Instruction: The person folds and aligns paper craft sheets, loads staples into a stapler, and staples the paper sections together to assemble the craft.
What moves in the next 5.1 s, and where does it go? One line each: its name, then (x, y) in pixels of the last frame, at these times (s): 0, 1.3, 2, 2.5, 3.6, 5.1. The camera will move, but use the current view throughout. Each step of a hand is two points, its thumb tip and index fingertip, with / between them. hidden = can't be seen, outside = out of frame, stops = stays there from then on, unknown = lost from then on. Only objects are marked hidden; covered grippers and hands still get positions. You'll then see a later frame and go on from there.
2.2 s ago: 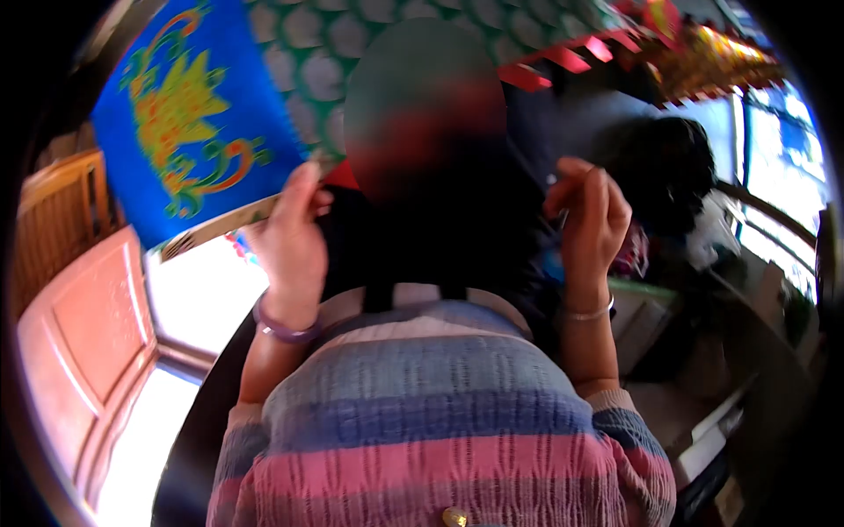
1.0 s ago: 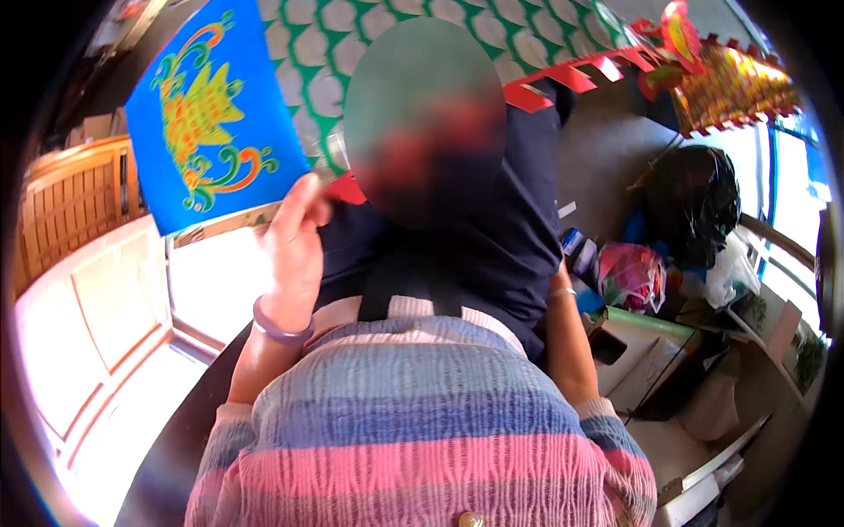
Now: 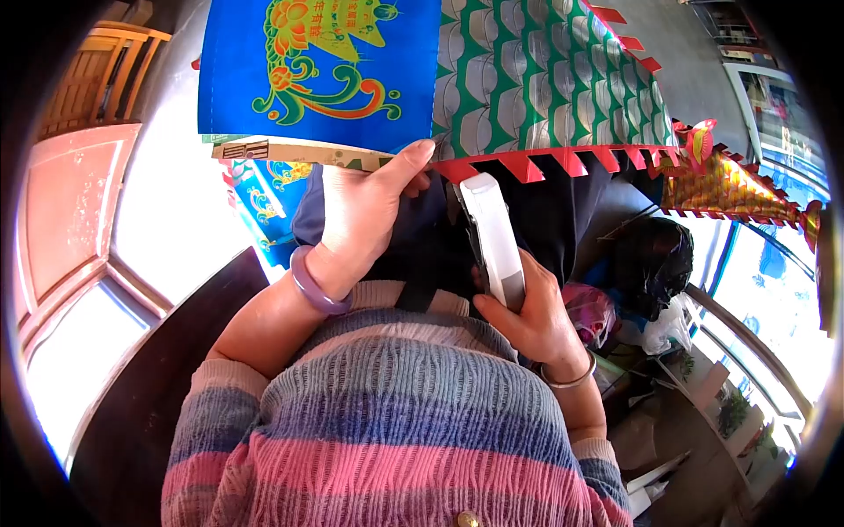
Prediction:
green scale-patterned paper craft with blue base and red flower top: (488, 79) (485, 74) (499, 76) (489, 83) (491, 88) (469, 88)
white plier stapler: (491, 240) (631, 233) (579, 209) (596, 246) (577, 271) (544, 224)
left hand: (427, 145)/(413, 141) (344, 131)/(333, 115) (516, 162)/(524, 153) (499, 150)/(495, 131) (501, 147)/(491, 125) (496, 148)/(485, 120)
right hand: (483, 302)/(491, 252) (599, 273)/(600, 204) (528, 254)/(540, 187) (549, 291)/(565, 222) (538, 313)/(548, 263) (505, 258)/(521, 248)

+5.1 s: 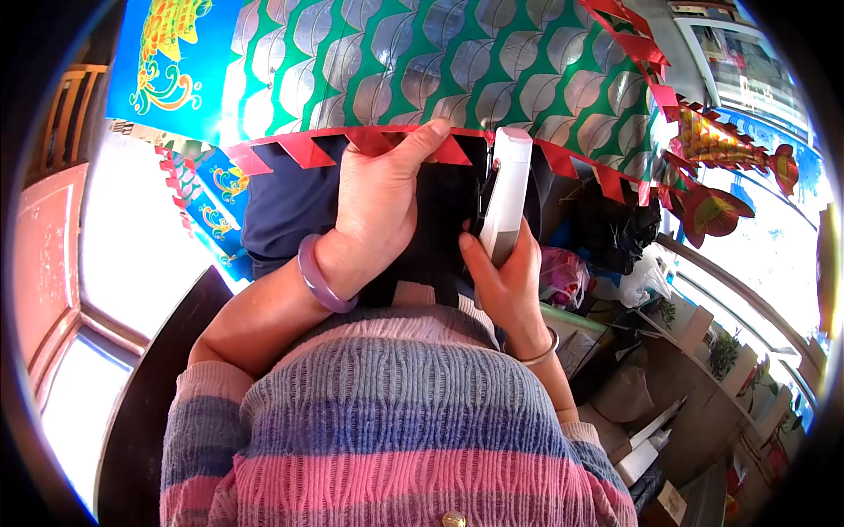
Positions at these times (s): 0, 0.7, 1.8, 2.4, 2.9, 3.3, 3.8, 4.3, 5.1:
green scale-patterned paper craft with blue base and red flower top: (402, 66) (457, 30) hidden (662, 5) (650, 40) (635, 55) (614, 22) (612, 16) (627, 33)
white plier stapler: (502, 198) (582, 247) hidden (749, 66) (699, 37) (692, 44) (685, 37) (689, 45) (664, 34)
left hand: (439, 126)/(424, 97) (412, 104)/(407, 90) outside/(635, 2) outside (619, 52)/(645, 40) (616, 60)/(609, 23) (608, 20)/(587, 4) outside (642, 2)/outside
right hand: (465, 239)/(481, 226) (557, 269)/(556, 245) unknown

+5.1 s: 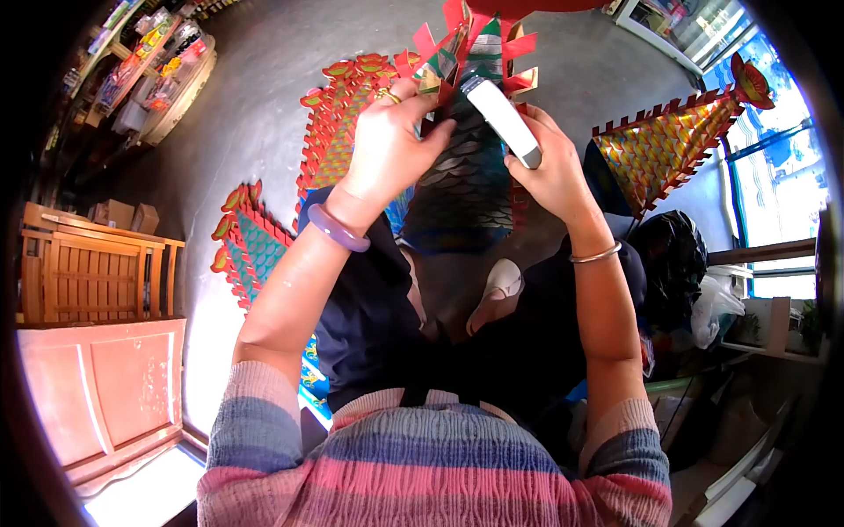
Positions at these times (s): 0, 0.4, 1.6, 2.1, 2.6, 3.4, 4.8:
green scale-patterned paper craft with blue base and red flower top: (462, 158) (457, 149) (491, 156) (496, 158) (504, 168) (483, 183) (507, 191)
white plier stapler: (501, 119) (496, 134) (518, 172) (502, 174) (596, 177) (576, 149) (536, 120)
left hand: (448, 125)/(440, 104) (437, 120)/(410, 99) (491, 90)/(483, 44) (453, 71)/(492, 36) (461, 99)/(490, 38) (498, 127)/(499, 52) outside
right hand: (516, 157)/(508, 114) (513, 166)/(502, 121) (550, 195)/(528, 152) (534, 202)/(508, 151) (584, 211)/(586, 149) (642, 169)/(641, 139) (611, 131)/(611, 113)

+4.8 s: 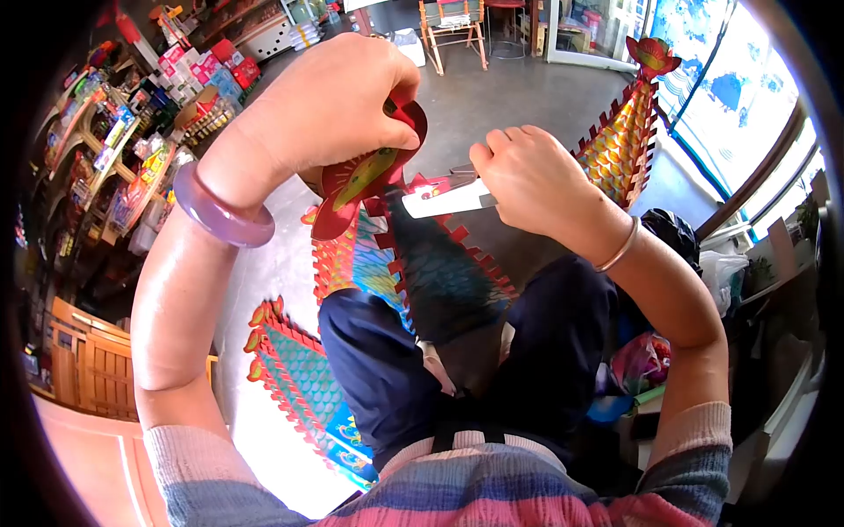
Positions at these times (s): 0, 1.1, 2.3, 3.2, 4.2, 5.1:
green scale-patterned paper craft with blue base and red flower top: (429, 244) (458, 259) (459, 262) (456, 261) (454, 263) (450, 256)
white plier stapler: (455, 195) (468, 206) (467, 207) hidden (462, 205) (455, 170)
left hand: (403, 136)/(395, 96) (420, 129)/(461, 72) (425, 112)/(431, 105) (431, 107)/(431, 101) (422, 101)/(422, 98) (420, 102)/(417, 97)
right hand: (508, 180)/(501, 168) (515, 193)/(512, 183) (512, 196)/(512, 185) unknown

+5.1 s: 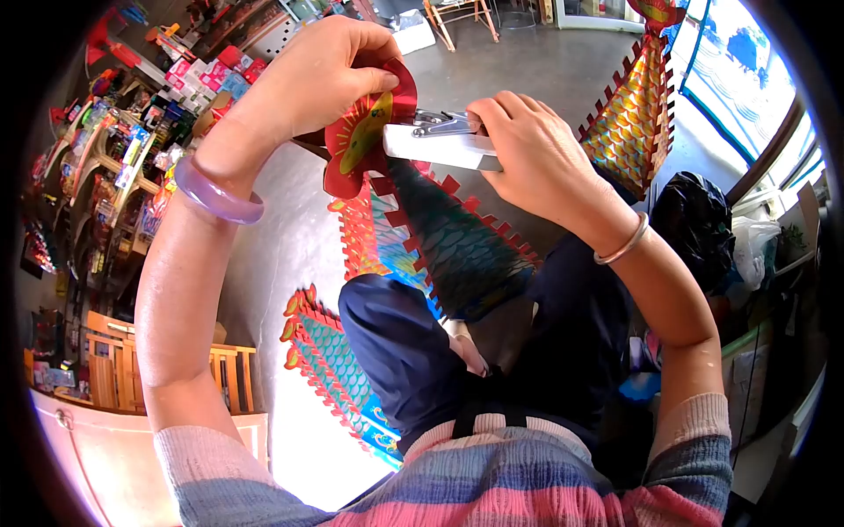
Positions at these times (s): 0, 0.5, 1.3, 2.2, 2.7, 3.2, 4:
green scale-patterned paper craft with blue base and red flower top: (442, 231) (438, 234) (429, 188) (426, 235) stops
white plier stapler: (442, 141) (431, 132) (456, 39) (415, 69) (424, 56) (468, 86) (415, 131)
left hand: (388, 78)/(387, 74) (384, 76)/(381, 69) (347, 47)/(349, 25) (350, 108)/(351, 90) (343, 93)/(342, 79) (336, 87)/(340, 74) (347, 81)/(347, 68)
right hand: (493, 158)/(487, 123) (486, 137)/(482, 115) (431, 49)/(418, 44) (380, 66)/(370, 69) (405, 78)/(401, 74) (462, 125)/(476, 105) (470, 135)/(462, 110)

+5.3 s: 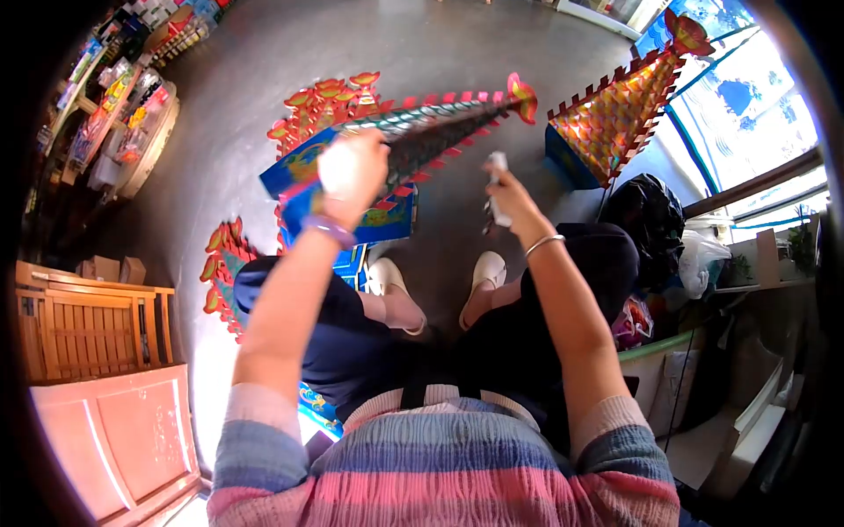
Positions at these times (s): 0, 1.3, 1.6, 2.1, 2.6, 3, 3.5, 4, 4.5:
green scale-patterned paper craft with blue base and red flower top: (396, 142) (418, 188) (414, 187) (422, 195) (420, 196) (418, 202) (411, 205) stops
white plier stapler: (497, 191) (449, 254) (448, 261) (456, 261) (449, 270) (463, 268) (463, 288) (443, 290) (443, 290)
left hand: (384, 147)/(378, 140) (415, 259)/(414, 243) (423, 261)/(420, 244) (414, 269)/(412, 277) (406, 274)/(407, 280) (407, 274)/(405, 276) stops
right hand: (486, 190)/(483, 169) (432, 236)/(434, 241) (434, 240)/(437, 244) (451, 231)/(449, 239) (441, 242)/(439, 248) (445, 249)/(466, 234) (462, 312)/(470, 308) (450, 315)/(461, 310) (448, 315)/(460, 303)

